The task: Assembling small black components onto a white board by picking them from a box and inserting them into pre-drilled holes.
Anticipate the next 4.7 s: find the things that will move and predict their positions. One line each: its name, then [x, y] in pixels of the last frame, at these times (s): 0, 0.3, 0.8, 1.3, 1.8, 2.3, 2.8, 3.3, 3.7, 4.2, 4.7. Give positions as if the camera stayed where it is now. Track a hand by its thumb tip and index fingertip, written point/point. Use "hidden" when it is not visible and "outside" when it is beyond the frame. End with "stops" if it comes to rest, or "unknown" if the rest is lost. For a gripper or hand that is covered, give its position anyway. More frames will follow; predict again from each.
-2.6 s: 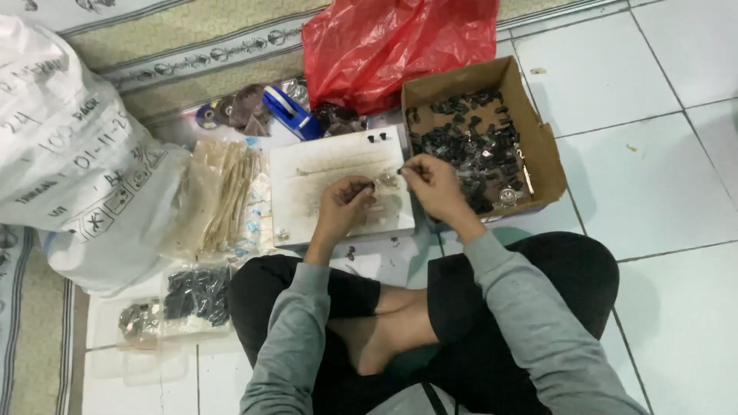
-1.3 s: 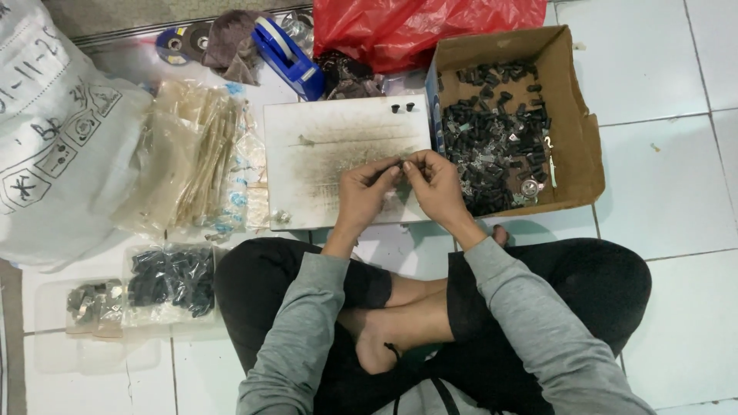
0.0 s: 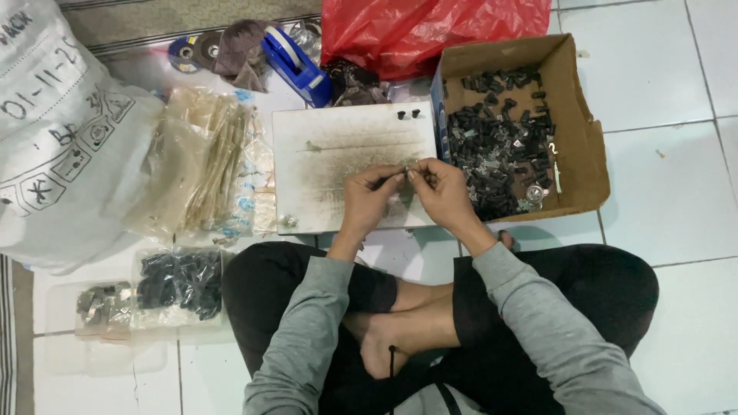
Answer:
small black plastic component: [406, 171] [403, 165] [398, 160] [378, 116] stops
left hand: [401, 178]/[402, 169] [399, 173]/[400, 164] [395, 166]/[397, 158] [383, 122]/[384, 114] [386, 122]/[387, 115] [386, 124]/[386, 113] [396, 158]/[397, 140] [498, 184]/[505, 176] [486, 175]/[489, 175] [513, 176]/[513, 171] [516, 172]/[520, 165]
right hand: [413, 174]/[407, 175] [411, 168]/[406, 168] [406, 171]/[401, 159] [398, 182]/[403, 150] [396, 187]/[405, 149] [394, 188]/[404, 151] [404, 190]/[409, 151] [518, 176]/[508, 169] [511, 173]/[506, 172] [518, 165]/[515, 170] [515, 166]/[515, 168]

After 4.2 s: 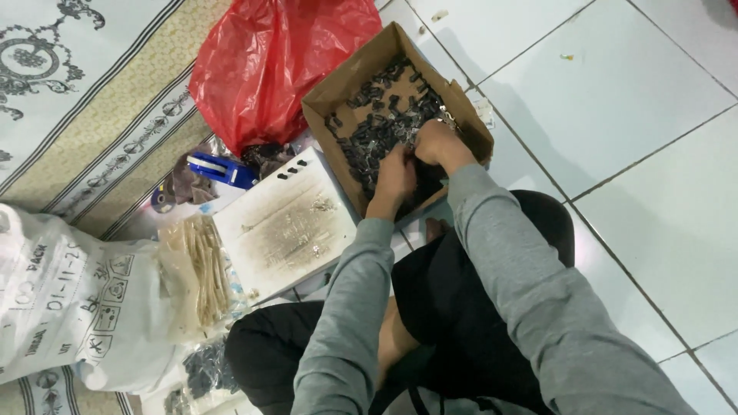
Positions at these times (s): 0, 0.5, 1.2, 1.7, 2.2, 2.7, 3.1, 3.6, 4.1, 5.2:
small black plastic component: hidden hidden hidden [259, 225] [257, 222] [263, 220] [265, 221] [256, 216] [247, 218] [237, 197]
left hand: [409, 161]/[412, 155] [408, 157]/[411, 148] [395, 162]/[397, 155] [268, 227]/[267, 218] [263, 225]/[264, 217] [264, 223]/[267, 217] [268, 225]/[268, 217] [263, 221]/[262, 212] [245, 224]/[244, 216] [249, 198]/[243, 194]
right hand: [420, 145]/[425, 148] [423, 144]/[430, 144] [426, 138]/[427, 138] [302, 195]/[300, 187] [281, 214]/[279, 208] [276, 216]/[272, 212] [278, 218]/[274, 215] [269, 217]/[265, 208] [271, 218]/[268, 209] [273, 230]/[273, 203]

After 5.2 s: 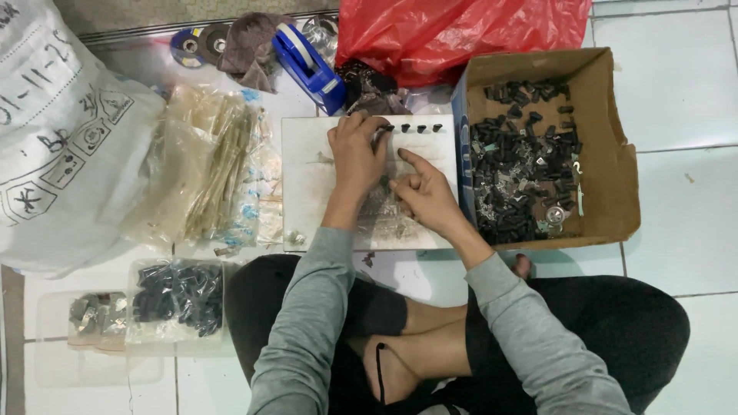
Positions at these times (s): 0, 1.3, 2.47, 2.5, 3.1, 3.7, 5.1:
left hand: [389, 134]/[389, 126] [454, 221]/[462, 211] [527, 200]/[523, 198] [529, 198]/[524, 198] [517, 183]/[513, 181] [519, 191]/[515, 186] [392, 180]/[395, 172]
right hand: [395, 185]/[401, 154] [461, 225]/[449, 202] [534, 190]/[533, 197] [535, 191]/[534, 197] [514, 186]/[511, 183] [541, 192]/[538, 193] [410, 179]/[409, 174]

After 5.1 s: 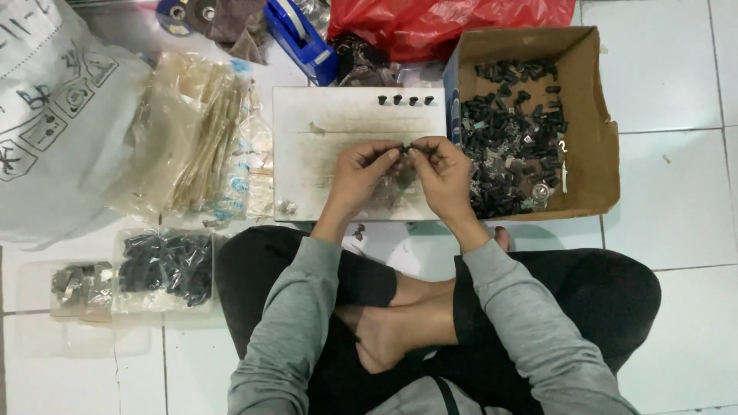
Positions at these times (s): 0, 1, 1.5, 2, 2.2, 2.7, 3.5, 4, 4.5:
small black plastic component: [404, 149] [406, 152] [410, 154] [389, 134] [379, 123] [375, 102] [365, 97] stops
left hand: [396, 153]/[399, 145] [400, 154]/[400, 145] [405, 158]/[406, 150] [385, 136]/[388, 126] [377, 127]/[378, 119] [376, 106]/[376, 99] [372, 123]/[371, 99] [389, 191]/[392, 168] [466, 231]/[474, 223]
right hand: [413, 152]/[413, 147] [413, 157]/[414, 146] [416, 159]/[413, 159] [398, 162]/[396, 141] [386, 158]/[389, 125] [387, 159]/[393, 125] [387, 164]/[394, 128] [399, 200]/[399, 162] [468, 234]/[459, 224]

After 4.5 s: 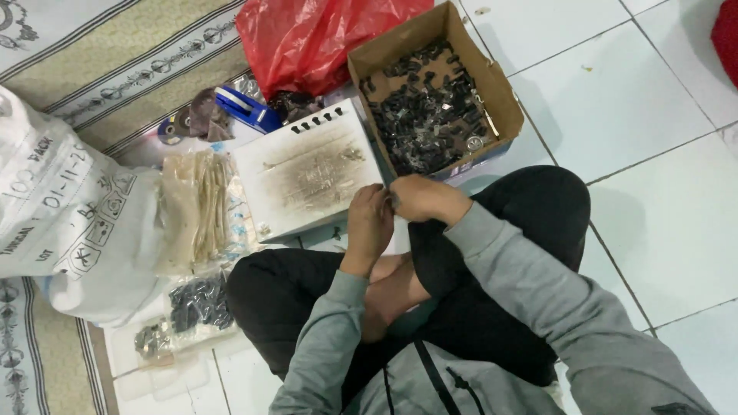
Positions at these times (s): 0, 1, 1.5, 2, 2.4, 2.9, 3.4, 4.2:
small black plastic component: hidden hidden hidden hidden hidden [346, 160] [318, 170] [321, 169]
left hand: [389, 201]/[392, 192] [433, 150]/[435, 145] [438, 151]/[439, 145] [438, 156]/[439, 158] [433, 152]/[435, 156] [343, 162]/[349, 159] [318, 174]/[323, 170] [324, 173]/[325, 166]
right hand: [400, 204]/[398, 201] [442, 143]/[442, 146] [452, 142]/[459, 147] [456, 147]/[458, 150] [461, 140]/[465, 145] [375, 139]/[374, 139] [327, 168]/[323, 168] [329, 170]/[325, 171]

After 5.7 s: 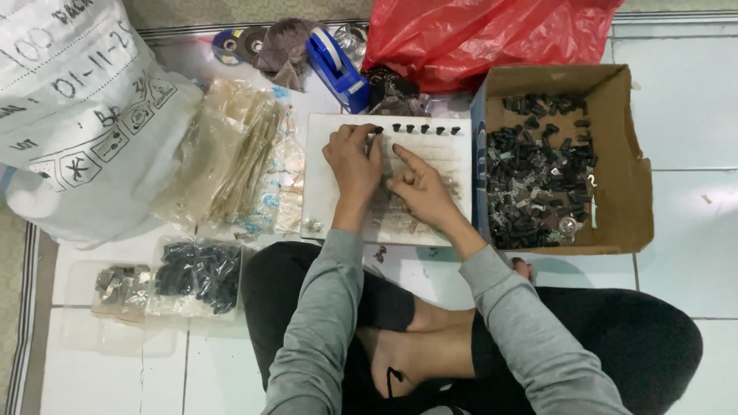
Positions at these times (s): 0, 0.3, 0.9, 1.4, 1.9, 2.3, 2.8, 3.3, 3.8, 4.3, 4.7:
left hand: [379, 136]/[376, 130] [384, 131]/[379, 124] [381, 130]/[375, 121] [385, 159]/[377, 143] [403, 219]/[402, 199] [491, 248]/[499, 231] [521, 181]/[517, 166] [545, 178]/[537, 176] [544, 191]/[543, 185] [535, 196]/[532, 195] [517, 206]/[518, 195]
right hand: [391, 185]/[395, 148] [389, 187]/[392, 154] [388, 186]/[393, 154] [396, 199]/[397, 163] [424, 249]/[420, 209] [499, 251]/[490, 221] [543, 207]/[541, 193] [556, 190]/[557, 180] [557, 188]/[556, 185] [552, 199]/[550, 200] [552, 194]/[550, 182]

